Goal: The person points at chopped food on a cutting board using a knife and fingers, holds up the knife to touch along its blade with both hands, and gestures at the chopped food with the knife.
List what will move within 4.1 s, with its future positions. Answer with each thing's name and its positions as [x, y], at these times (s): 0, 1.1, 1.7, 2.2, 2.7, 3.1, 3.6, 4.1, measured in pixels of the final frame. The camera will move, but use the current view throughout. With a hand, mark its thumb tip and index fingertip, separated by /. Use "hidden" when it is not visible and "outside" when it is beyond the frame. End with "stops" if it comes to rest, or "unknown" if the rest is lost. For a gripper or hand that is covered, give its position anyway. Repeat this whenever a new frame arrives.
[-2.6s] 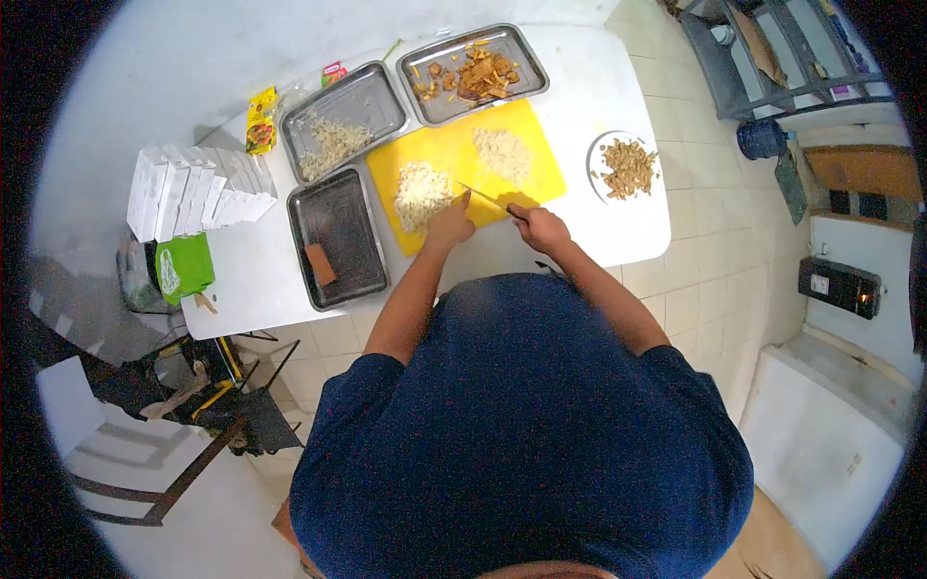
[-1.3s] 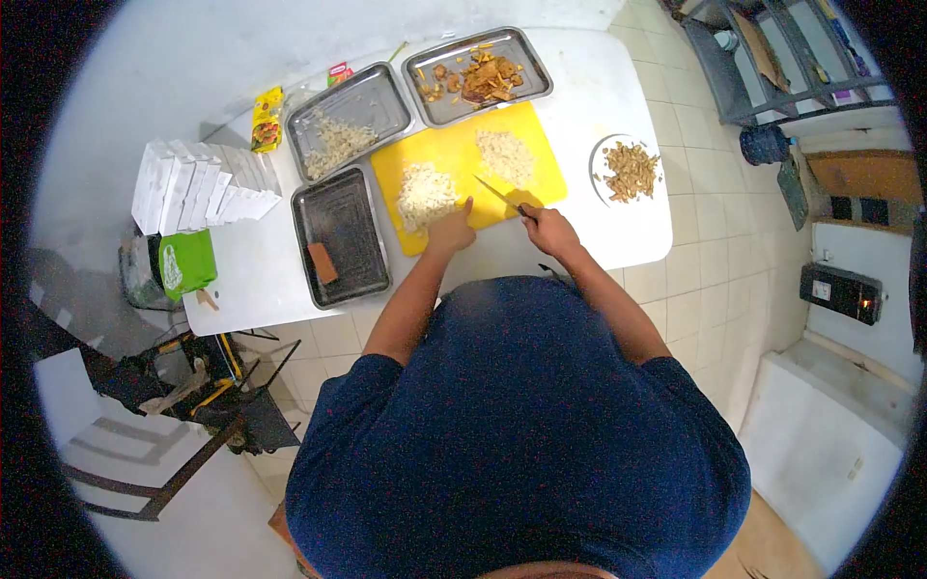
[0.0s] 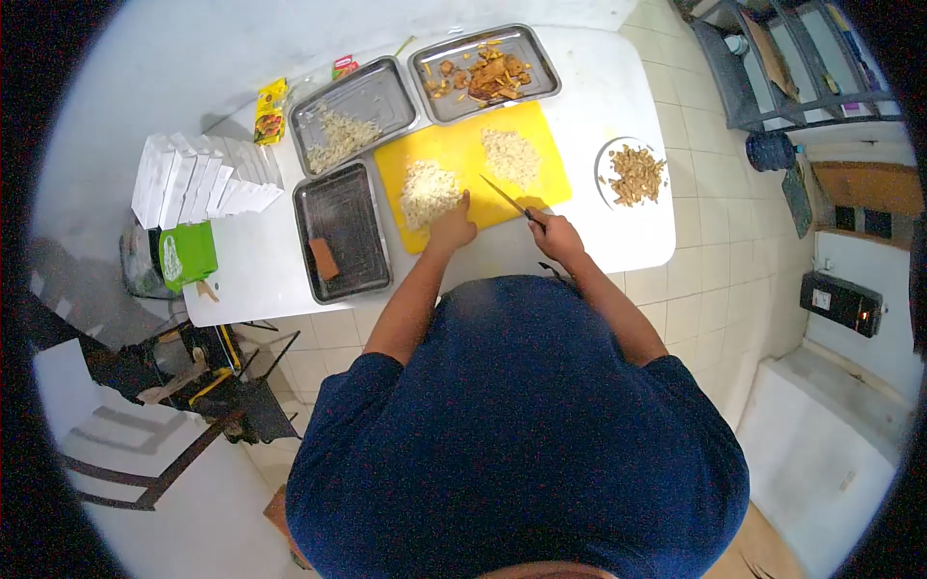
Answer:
black-handled kitchen knife: [516, 206] [517, 211] [514, 209] [513, 206] [504, 195] [518, 223] [506, 224] [523, 218]
left hand: [468, 226]/[464, 189] [479, 220]/[475, 182] [473, 222]/[475, 185] [472, 221]/[476, 186] [460, 206]/[461, 195] [443, 191]/[441, 184] [445, 197]/[446, 192] [479, 189]/[475, 185]
right hand: [531, 225]/[529, 212] [530, 229]/[528, 214] [528, 230]/[525, 216] [527, 226]/[523, 211] [521, 216]/[522, 206] [533, 247]/[540, 246] [525, 248]/[533, 242] [533, 244]/[539, 241]

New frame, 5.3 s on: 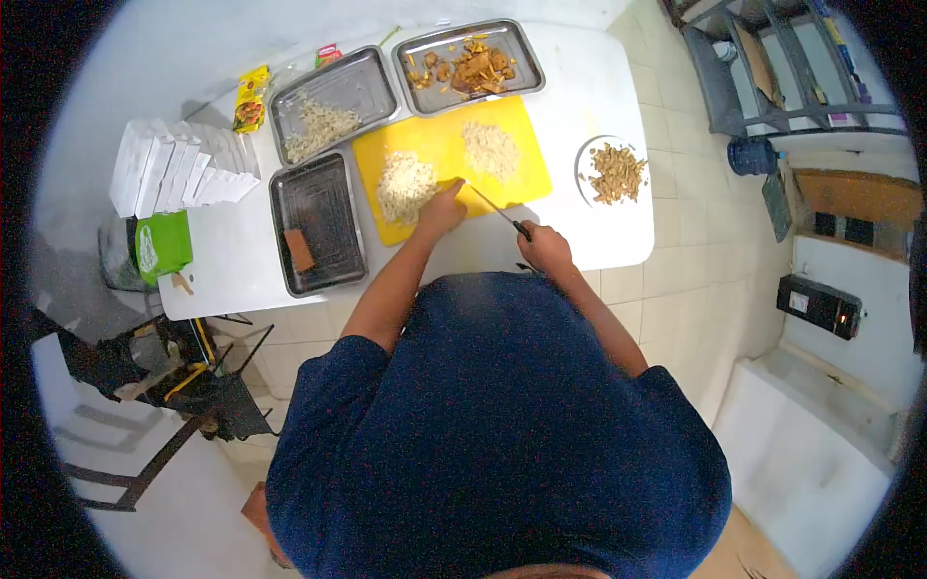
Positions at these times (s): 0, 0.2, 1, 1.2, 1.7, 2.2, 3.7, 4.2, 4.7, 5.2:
black-handled kitchen knife: [505, 216] [507, 210] [504, 206] stops
right hand: [522, 237]/[525, 232] [525, 233]/[530, 229] [516, 225]/[520, 218] stops

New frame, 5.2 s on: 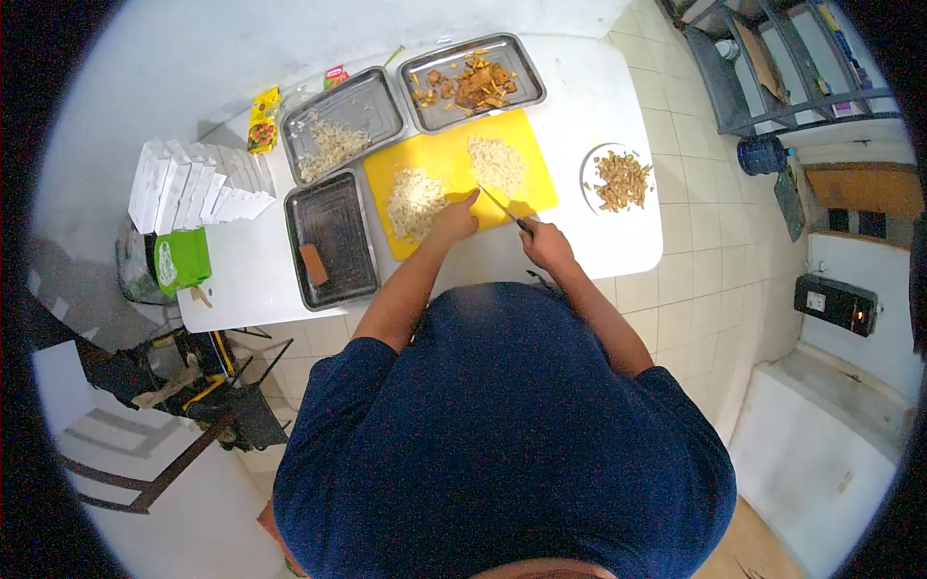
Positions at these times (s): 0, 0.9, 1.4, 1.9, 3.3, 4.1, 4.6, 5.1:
black-handled kitchen knife: [508, 213] [505, 204] [514, 218] [533, 223] stops
left hand: [473, 222]/[476, 190] [473, 219]/[475, 188] [470, 219]/[476, 191] [474, 195]/[472, 194] [480, 211]/[476, 210] stops
right hand: [523, 235]/[526, 225] [518, 221]/[521, 215] [527, 238]/[527, 227] [549, 238]/[546, 231] [545, 228]/[541, 220] [543, 235]/[536, 218] stops

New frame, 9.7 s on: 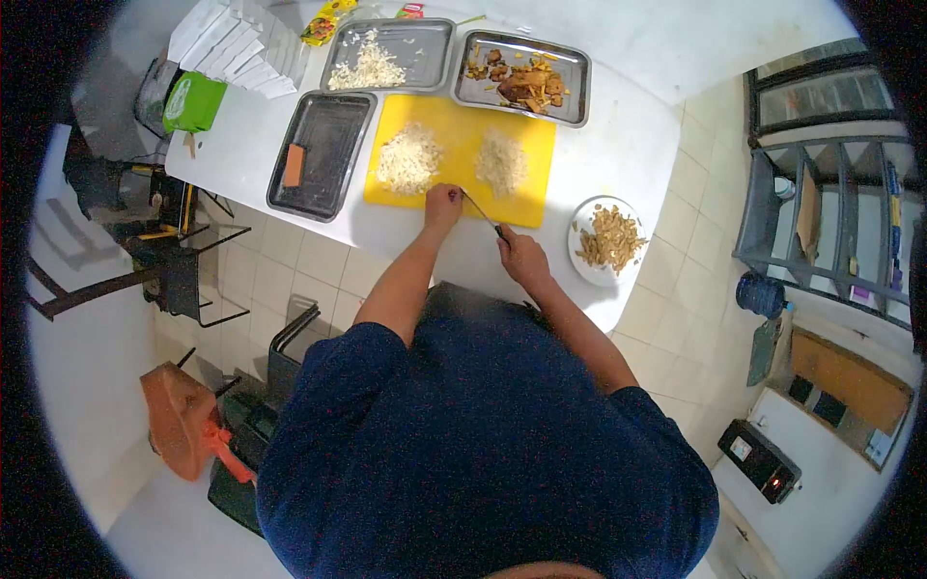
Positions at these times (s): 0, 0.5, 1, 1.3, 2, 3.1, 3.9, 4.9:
black-handled kitchen knife: [490, 221] [492, 228] [491, 223] [492, 224] [490, 225] [483, 196] [464, 166] [439, 117]
left hand: [459, 192]/[457, 191] [461, 192]/[456, 194] [459, 193]/[457, 192] [457, 191]/[457, 191] [460, 193]/[458, 194] [455, 158]/[451, 155] [444, 137]/[450, 134] [419, 108]/[428, 97]
right hand: [501, 242]/[503, 228] [503, 250]/[505, 235] [500, 244]/[503, 231] [500, 243]/[503, 232] [502, 247]/[504, 234] [488, 230]/[487, 221] [457, 186]/[466, 194] [439, 112]/[432, 137]

